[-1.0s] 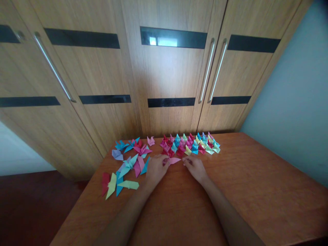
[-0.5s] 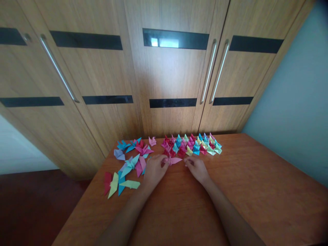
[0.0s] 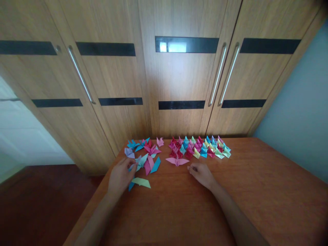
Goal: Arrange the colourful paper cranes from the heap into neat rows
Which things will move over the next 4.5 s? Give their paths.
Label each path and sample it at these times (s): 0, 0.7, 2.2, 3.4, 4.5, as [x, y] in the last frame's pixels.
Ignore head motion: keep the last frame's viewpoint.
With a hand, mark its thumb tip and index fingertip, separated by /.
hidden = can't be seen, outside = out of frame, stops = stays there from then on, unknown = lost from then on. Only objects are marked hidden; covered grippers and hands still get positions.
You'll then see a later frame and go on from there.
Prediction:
mint green paper crane: [138, 163] [140, 163] [179, 171] [191, 167] [190, 161]
left hand: [138, 164]/[137, 164] [136, 167]/[136, 162] [173, 172]/[174, 178] [176, 174]/[177, 182] [177, 176]/[178, 182]
right hand: [189, 167]/[192, 174] [189, 167]/[193, 175] [189, 167]/[189, 172] [196, 169]/[197, 174] [194, 162]/[196, 165]

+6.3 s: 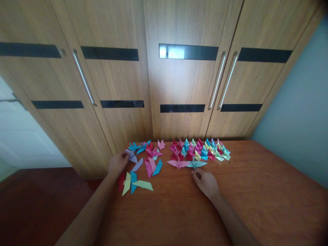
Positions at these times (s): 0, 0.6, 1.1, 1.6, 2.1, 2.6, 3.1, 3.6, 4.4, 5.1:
lavender paper crane: [132, 156] [177, 168] [181, 175] [180, 181] [183, 175] [180, 172] [180, 175] [216, 166] [208, 162] [209, 162]
left hand: [129, 154]/[129, 155] [173, 170]/[177, 168] [173, 173]/[174, 168] [179, 184]/[179, 188] [176, 178]/[177, 182] [173, 175]/[172, 180] [177, 177]/[176, 183] [177, 179]/[178, 184] stops
right hand: [194, 172]/[196, 179] [188, 173]/[181, 177] [185, 174]/[184, 178] [184, 180]/[183, 185] [192, 171]/[192, 176] [197, 165]/[198, 173] [187, 178]/[186, 182] [221, 171]/[221, 170] [210, 164]/[212, 168] [204, 167]/[206, 169]

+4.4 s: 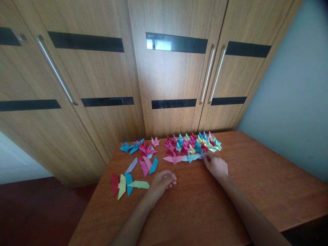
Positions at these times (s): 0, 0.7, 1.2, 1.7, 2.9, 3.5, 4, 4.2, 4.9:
magenta paper crane: [149, 150] [149, 150] [149, 150] [149, 150] [184, 171] [183, 177] [182, 181] [185, 181] [178, 172]
left hand: [174, 176]/[175, 180] [174, 176]/[176, 180] [174, 177]/[176, 180] [161, 164]/[162, 166] [172, 170]/[172, 168] [175, 179]/[176, 180] [178, 184]/[180, 187] [180, 182]/[181, 185] [171, 173]/[170, 179]
right hand: [205, 157]/[207, 160] [200, 160]/[201, 162] [200, 158]/[201, 159] [189, 170]/[188, 173] [193, 167]/[186, 168] [185, 177]/[183, 177] [184, 183]/[184, 185] [189, 180]/[187, 184] [191, 167]/[192, 173]

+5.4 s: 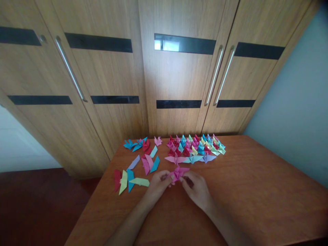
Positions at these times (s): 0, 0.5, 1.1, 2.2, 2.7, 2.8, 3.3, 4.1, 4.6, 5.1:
magenta paper crane: [178, 173] [218, 157] [220, 157] stops
red paper crane: [146, 146] [146, 146] [146, 146] [146, 146] [146, 146] [146, 146] [147, 145] [171, 165] [178, 175] [178, 176]
left hand: [175, 175]/[174, 181] [177, 177]/[180, 186] [177, 177]/[179, 186] [177, 178]/[179, 187] [174, 176]/[175, 180] [168, 171]/[169, 174] [148, 150]/[146, 147] [162, 157]/[161, 162] [175, 175]/[174, 170] [174, 176]/[175, 182]
right hand: [182, 180]/[180, 181] [221, 162]/[221, 161] [222, 159]/[222, 159] [222, 160]/[223, 161] [190, 165]/[189, 169] [182, 170]/[182, 175] [180, 172]/[180, 178] [184, 167]/[181, 173] [181, 174]/[179, 172] [184, 173]/[182, 170]

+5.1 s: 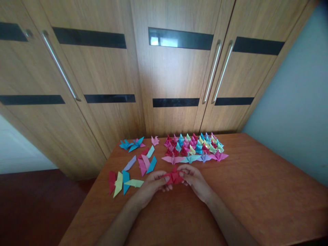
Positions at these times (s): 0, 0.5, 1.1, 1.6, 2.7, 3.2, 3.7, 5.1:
red paper crane: [174, 178] [175, 173] [174, 171] [208, 158] [216, 162] [219, 163] stops
blue paper crane: [125, 145] [125, 145] [125, 145] [125, 145] [125, 145] [125, 145] [125, 145] [175, 170]
left hand: [170, 177]/[172, 184] [167, 174]/[166, 181] [171, 174]/[171, 182] [171, 176]/[172, 182] [172, 178]/[173, 184] [160, 167]/[161, 169] [129, 150]/[127, 147] [179, 193]/[181, 179]
right hand: [180, 174]/[178, 171] [187, 165]/[186, 165] [179, 174]/[180, 177] [214, 163]/[214, 164] [221, 164]/[223, 167] [178, 172]/[178, 176] [176, 174]/[177, 179] [182, 168]/[181, 169]

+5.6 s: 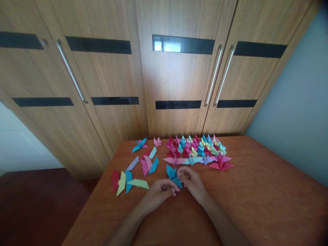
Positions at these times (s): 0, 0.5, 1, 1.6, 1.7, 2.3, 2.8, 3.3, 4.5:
blue paper crane: [174, 176] [171, 181] [172, 179] [173, 181] [174, 180] [173, 174] [172, 176] [179, 175] [201, 166]
left hand: [177, 189]/[179, 191] [162, 172]/[161, 166] [170, 181]/[170, 183] [169, 181]/[170, 184] [168, 180]/[168, 184] [166, 175]/[166, 180] [167, 176]/[167, 181] [169, 177]/[170, 183] [170, 179]/[171, 184]
right hand: [179, 173]/[178, 175] [178, 181]/[175, 176] [176, 179]/[176, 174] [182, 179]/[181, 182] [184, 177]/[184, 181] [188, 166]/[187, 173] [190, 167]/[189, 170] [187, 177]/[187, 179] [205, 169]/[209, 173]

